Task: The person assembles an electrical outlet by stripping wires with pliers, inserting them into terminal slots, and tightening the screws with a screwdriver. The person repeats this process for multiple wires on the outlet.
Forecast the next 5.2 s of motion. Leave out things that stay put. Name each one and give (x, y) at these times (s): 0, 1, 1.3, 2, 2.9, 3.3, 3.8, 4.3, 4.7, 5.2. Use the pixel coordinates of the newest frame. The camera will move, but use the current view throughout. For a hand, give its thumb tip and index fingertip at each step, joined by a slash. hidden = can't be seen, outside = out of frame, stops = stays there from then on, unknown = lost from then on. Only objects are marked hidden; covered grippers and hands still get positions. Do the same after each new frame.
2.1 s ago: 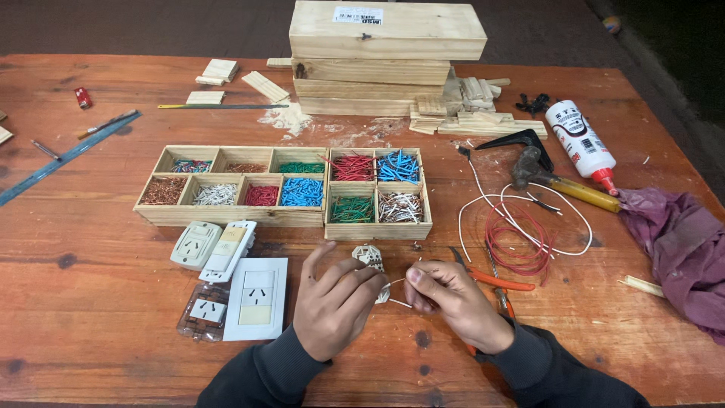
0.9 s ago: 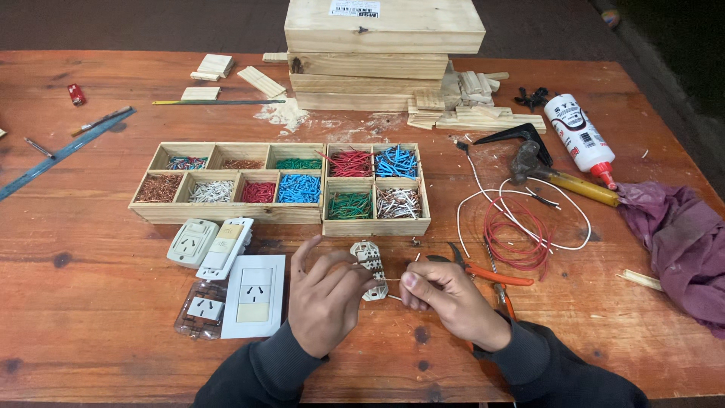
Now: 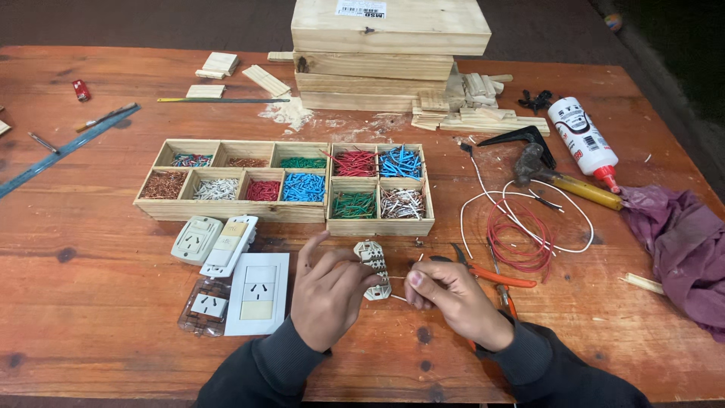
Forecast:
white outlet module with screw terminals: (373, 270) (373, 270) (373, 270) (373, 270) (373, 270) (373, 270) (370, 265) (361, 249) stops
short stripped wire with white end: (398, 278) (399, 276) (346, 254) hidden (376, 300) (399, 282) (398, 291) (381, 319) (381, 316) (382, 312)
left hand: (381, 274)/(366, 279) (378, 273)/(368, 279) (325, 252)/(332, 270) (346, 262)/(356, 272) (370, 256)/(374, 264) (373, 271)/(358, 236) (378, 291)/(369, 245) (371, 277)/(360, 226) (374, 278)/(364, 230) (376, 281)/(365, 232)
right hand: (411, 274)/(412, 304) (415, 271)/(416, 301) (427, 264)/(423, 292) (422, 253)/(423, 257) (376, 318)/(379, 332) (398, 294)/(384, 308) (395, 310)/(389, 315) (380, 339)/(379, 346) (380, 335)/(382, 342) (380, 331)/(384, 340)

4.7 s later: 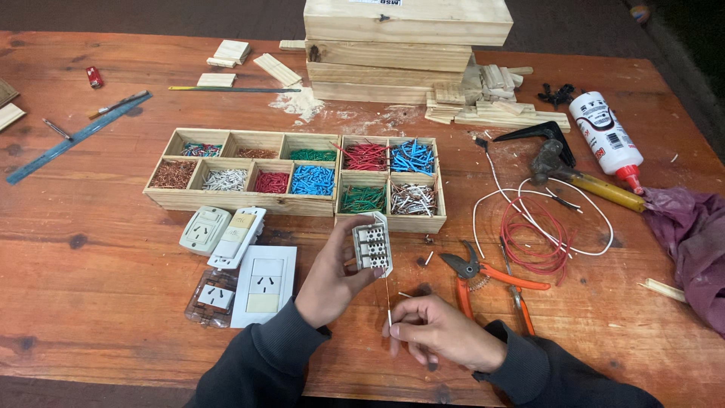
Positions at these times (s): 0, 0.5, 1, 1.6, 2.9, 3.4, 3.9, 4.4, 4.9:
white outlet module with screw terminals: (373, 246) (375, 247) (378, 249) (378, 250) (385, 257) (388, 260) (386, 260) (385, 263) (383, 265)
short stripped wire with white end: (389, 312) (390, 308) (392, 305) (395, 302) (397, 292) stops
left hand: (382, 273)/(374, 224) (384, 276)/(375, 227) (387, 277)/(378, 227) (385, 278)/(378, 228) (394, 284)/(384, 235) (395, 287)/(392, 237) (393, 288)/(391, 237) (389, 288)/(392, 238) (396, 292)/(390, 241)
right hand: (387, 331)/(389, 339) (387, 327)/(391, 336) (389, 323)/(392, 334) (392, 319)/(396, 330) (394, 304)/(400, 313) (397, 300)/(396, 305) (395, 301)/(398, 308) stops

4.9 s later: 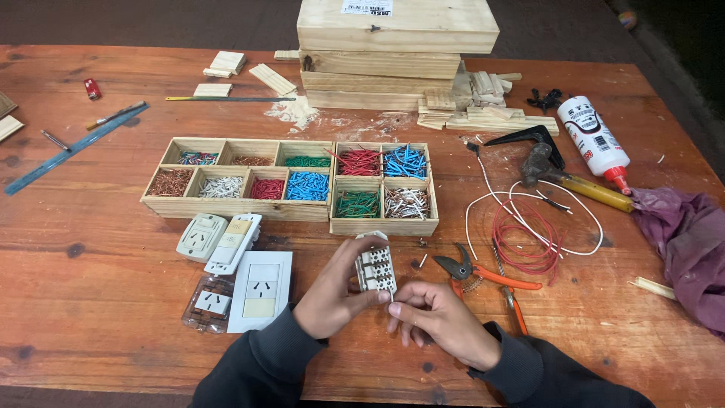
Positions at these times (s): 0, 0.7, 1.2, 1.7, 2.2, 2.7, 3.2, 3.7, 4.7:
white outlet module with screw terminals: (376, 267) (372, 280) (364, 274) (364, 271) (361, 262) stops
left hand: (390, 294)/(383, 244) (386, 314)/(378, 264) (379, 309)/(367, 256) (380, 305)/(363, 253) (381, 293)/(360, 247) (383, 290)/(358, 245) (382, 289)/(359, 244) (384, 288)/(359, 245) (381, 285)/(357, 238)
right hand: (389, 308)/(391, 315) (387, 317)/(392, 327) (393, 314)/(389, 320) (394, 308)/(399, 321) (389, 312)/(388, 306) (400, 305)/(388, 295) (404, 302)/(400, 303) (397, 299)/(404, 284) (393, 312)/(413, 281)

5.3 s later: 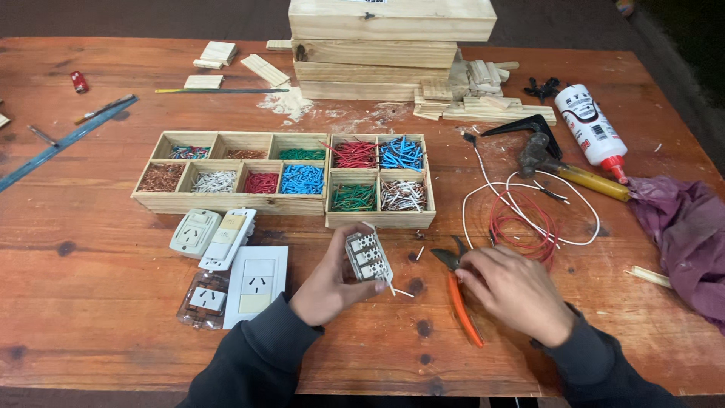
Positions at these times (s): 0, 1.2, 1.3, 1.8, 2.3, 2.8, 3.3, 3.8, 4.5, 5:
white outlet module with screw terminals: (368, 256) (359, 259) (360, 259) (354, 260) (353, 270) (393, 302) (406, 318) (380, 301) (363, 279) (368, 281)
short stripped wire with white end: (392, 288) (371, 296) (370, 295) (366, 295) (369, 301) (406, 349) (418, 365) (389, 350) (375, 321) (380, 322)
white wire insulation piece: (403, 292) (418, 267) (417, 268) (412, 262) (402, 239) (389, 214) hidden hidden hidden hidden
orange-handled cutting pliers: (458, 264) (457, 299) stops
left hand: (384, 286)/(371, 237) (362, 262)/(364, 237) (362, 262)/(364, 237) (357, 261)/(359, 235) (362, 270)/(358, 242) (404, 308)/(405, 282) (418, 320)/(423, 292) (387, 308)/(390, 279) (372, 281)/(375, 260) (380, 295)/(378, 261)
right hand: (459, 274)/(467, 268) (429, 276)/(422, 256) (426, 269)/(423, 257) (424, 259)/(421, 254) (418, 250)/(422, 242) (397, 220)/(396, 221) (381, 192)/(387, 195) (404, 230)/(404, 227) (432, 319)/(442, 293) (483, 302)/(518, 308)

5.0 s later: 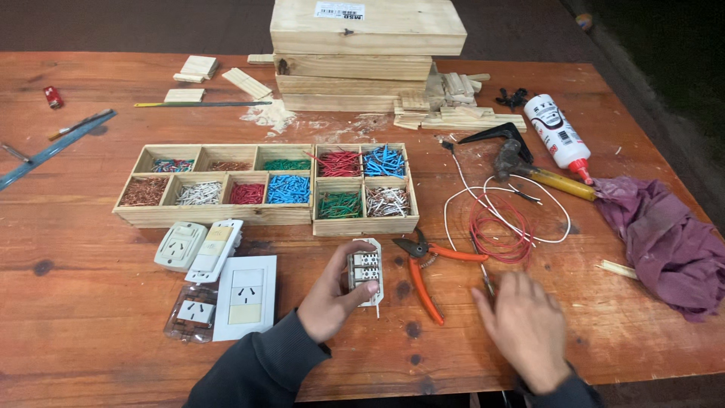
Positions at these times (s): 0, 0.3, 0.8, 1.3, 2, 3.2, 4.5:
orange-handled screwdriver: (489, 286) (503, 306) (393, 251) (382, 245) (368, 236) hidden (372, 237)
right hand: (473, 289)/(506, 293) (504, 319)/(527, 312) (427, 258)/(398, 243) (400, 260)/(385, 256) (383, 244)/(388, 236) (355, 250)/(378, 229) (364, 243)/(394, 230)

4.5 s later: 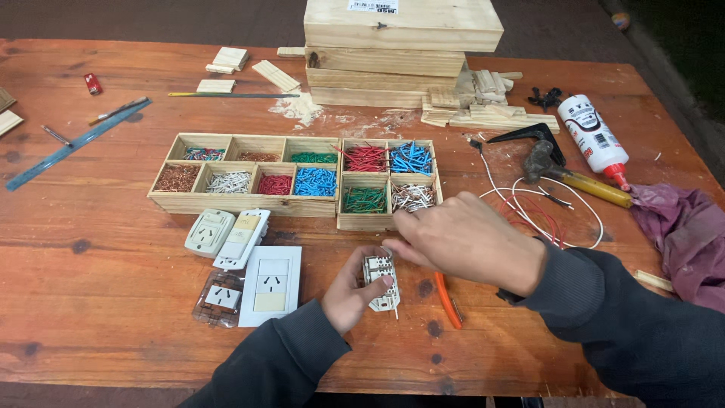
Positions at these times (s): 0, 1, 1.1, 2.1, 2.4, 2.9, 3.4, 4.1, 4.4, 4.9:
orange-handled screwdriver: (402, 239) (403, 240) (403, 238) (395, 231) (394, 227) (395, 234) (399, 224) (406, 224) (402, 236) (399, 233)
right hand: (388, 245)/(419, 233) (408, 245)/(394, 229) (405, 240)/(397, 228) (399, 234)/(389, 218) (388, 234)/(400, 219) (405, 239)/(394, 225) (396, 233)/(401, 219) (401, 228)/(410, 220) (404, 246)/(397, 229) (396, 238)/(399, 229)

